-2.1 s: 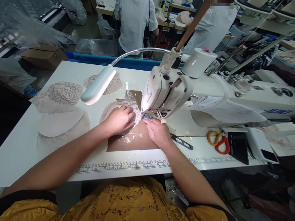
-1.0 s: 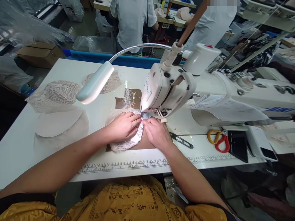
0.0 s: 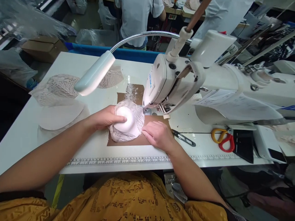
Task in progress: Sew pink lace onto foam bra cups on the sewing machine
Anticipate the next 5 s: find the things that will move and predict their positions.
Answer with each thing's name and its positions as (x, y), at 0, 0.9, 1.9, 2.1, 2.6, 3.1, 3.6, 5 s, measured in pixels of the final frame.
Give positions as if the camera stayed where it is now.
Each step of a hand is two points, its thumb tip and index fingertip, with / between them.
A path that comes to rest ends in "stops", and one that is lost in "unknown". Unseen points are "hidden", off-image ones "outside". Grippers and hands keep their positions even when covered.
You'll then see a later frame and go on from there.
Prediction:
pink lace-covered foam bra cup: (127, 122) (128, 123) (128, 120) (128, 118) (129, 117) (128, 112) stops
left hand: (129, 122)/(130, 116) (130, 122)/(130, 120) (130, 117)/(131, 115) (131, 115)/(131, 111) (129, 114)/(129, 110) (126, 110)/(126, 104) (126, 116)/(126, 110) (132, 129)/(134, 129)
right hand: (144, 132)/(141, 131) (150, 127)/(143, 124) (150, 123)/(144, 119) (149, 121)/(144, 116) (150, 123)/(143, 118) (150, 123)/(143, 119) (150, 123)/(143, 118) (148, 124)/(142, 121)

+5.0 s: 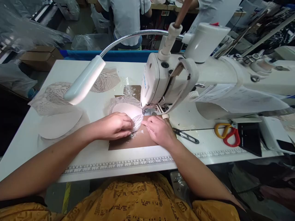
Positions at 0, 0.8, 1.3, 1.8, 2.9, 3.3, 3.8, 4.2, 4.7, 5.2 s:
left hand: (132, 131)/(134, 131) (136, 123)/(141, 120) (138, 119)/(134, 120) (137, 120)/(138, 119) (138, 127)/(142, 120) (138, 125)/(142, 120) (134, 126)/(134, 127) (136, 129)/(139, 127) (137, 132)/(139, 128) (139, 125)/(144, 121)

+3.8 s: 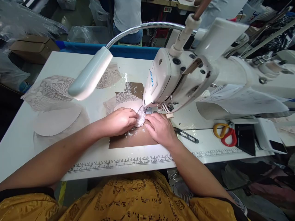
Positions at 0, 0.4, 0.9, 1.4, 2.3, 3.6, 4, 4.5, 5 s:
pink lace-covered foam bra cup: (126, 108) (127, 109) (126, 109) (125, 108) (124, 105) (110, 100) (108, 98) stops
pink lace-covered foam bra cup: (59, 121) (59, 121) (59, 121) (59, 121) (59, 121) (59, 121) (63, 124) (128, 148) (137, 136)
left hand: (135, 125)/(135, 125) (138, 128)/(141, 125) (139, 130)/(140, 126) (140, 124)/(146, 119) (139, 124)/(143, 120) (128, 107)/(129, 99) (59, 115)/(46, 116) (124, 140)/(130, 125) (139, 120)/(141, 111)
right hand: (147, 123)/(145, 118) (144, 124)/(144, 126) (149, 127)/(142, 124) (148, 126)/(143, 124) (150, 122)/(143, 119) (148, 121)/(143, 117) (148, 122)/(144, 117) (151, 123)/(148, 124) (145, 130)/(154, 136)

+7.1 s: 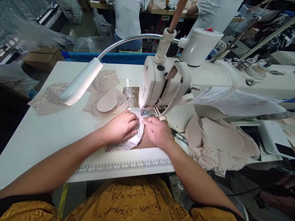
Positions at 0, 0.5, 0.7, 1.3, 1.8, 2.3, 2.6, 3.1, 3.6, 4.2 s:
pink lace-covered foam bra cup: (127, 131) (126, 129) (126, 128) (125, 129) (125, 127) (126, 125) (126, 123) (125, 121) (125, 117) (125, 115)
left hand: (137, 130)/(138, 124) (134, 124)/(137, 119) (135, 124)/(139, 119) (136, 129)/(143, 123) (135, 129)/(143, 121) (136, 126)/(143, 120) (135, 123)/(142, 119) (136, 122)/(140, 114) (135, 131)/(141, 120) (137, 128)/(141, 119)

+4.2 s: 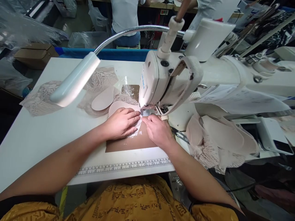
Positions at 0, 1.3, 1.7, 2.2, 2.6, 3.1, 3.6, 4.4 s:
left hand: (137, 127)/(141, 118) (136, 127)/(135, 125) (137, 132)/(142, 122) (136, 132)/(142, 123) (136, 134)/(140, 129) (136, 134)/(141, 129) (137, 127)/(142, 119) (134, 123)/(142, 119)
right hand: (148, 123)/(142, 120) (147, 128)/(140, 127) (146, 130)/(140, 129) (146, 131)/(140, 129) (147, 132)/(140, 130) (146, 133)/(139, 132) (146, 134)/(141, 133) (148, 125)/(142, 121)

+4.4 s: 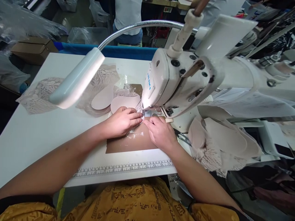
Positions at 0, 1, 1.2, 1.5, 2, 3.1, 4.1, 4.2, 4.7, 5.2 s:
pink lace-covered foam bra cup: (126, 109) (125, 120) (127, 124) (128, 125) (127, 124) (124, 115) (119, 109) (118, 109) (114, 109) (115, 111)
pile of pink foam cups and lace: (223, 144) (223, 144) (223, 144) (223, 144) (223, 144) (223, 144) (223, 144) (223, 144) (223, 143) (216, 139)
left hand: (136, 124)/(143, 120) (135, 127)/(134, 121) (138, 126)/(139, 122) (138, 131)/(143, 122) (137, 128)/(143, 119) (136, 126)/(144, 119) (135, 119)/(136, 109) (133, 119)/(135, 109) (131, 118)/(132, 108) (132, 117)/(132, 109)
right hand: (150, 126)/(143, 121) (152, 125)/(144, 119) (151, 125)/(144, 120) (151, 125)/(144, 121) (150, 128)/(143, 125) (150, 130)/(144, 127) (146, 128)/(141, 120) (148, 132)/(142, 123) (210, 144)/(212, 134) (226, 133)/(222, 131)

